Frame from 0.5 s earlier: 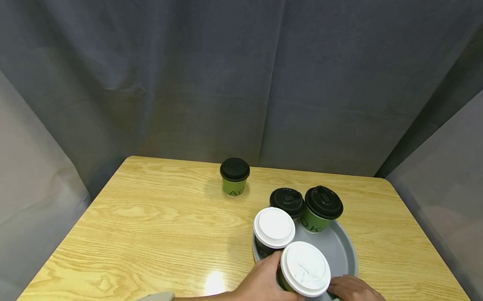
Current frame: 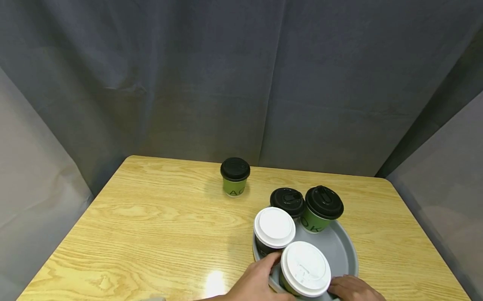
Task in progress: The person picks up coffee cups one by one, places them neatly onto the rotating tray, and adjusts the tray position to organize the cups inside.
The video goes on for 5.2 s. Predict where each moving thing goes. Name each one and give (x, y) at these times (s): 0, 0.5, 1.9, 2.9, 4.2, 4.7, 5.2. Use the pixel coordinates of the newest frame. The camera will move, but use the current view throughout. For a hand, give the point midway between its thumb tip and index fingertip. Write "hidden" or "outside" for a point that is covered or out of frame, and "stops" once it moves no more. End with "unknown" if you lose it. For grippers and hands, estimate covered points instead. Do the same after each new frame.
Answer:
green paper cup with white lid: (305, 270) (305, 270) (304, 269) (302, 267) (301, 267) (298, 266) (294, 262)
left hand: (298, 272) (287, 273) (318, 281) (321, 283) (320, 283) (317, 279) (308, 273)
right hand: (326, 297) (326, 298) (326, 295) (325, 295) (344, 274) (344, 279) (343, 285)

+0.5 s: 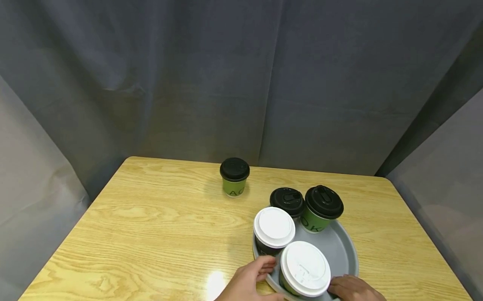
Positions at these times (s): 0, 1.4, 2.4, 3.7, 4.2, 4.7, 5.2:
green paper cup with white lid: (305, 270) (304, 269) (303, 267) (301, 267) (298, 266) (294, 262) (291, 260)
left hand: (287, 273) (318, 281) (321, 283) (320, 282) (317, 279) (308, 273) (306, 271)
right hand: (327, 297) (327, 295) (326, 294) (345, 274) (345, 279) (344, 284) (342, 290)

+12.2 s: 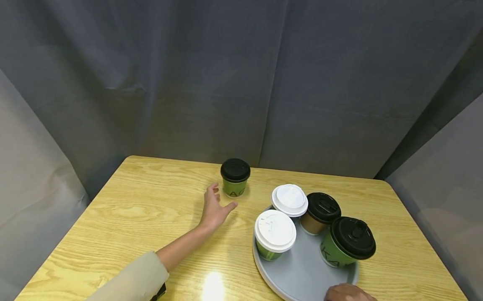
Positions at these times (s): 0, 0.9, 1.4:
left hand: (234, 191) (237, 178) (241, 175)

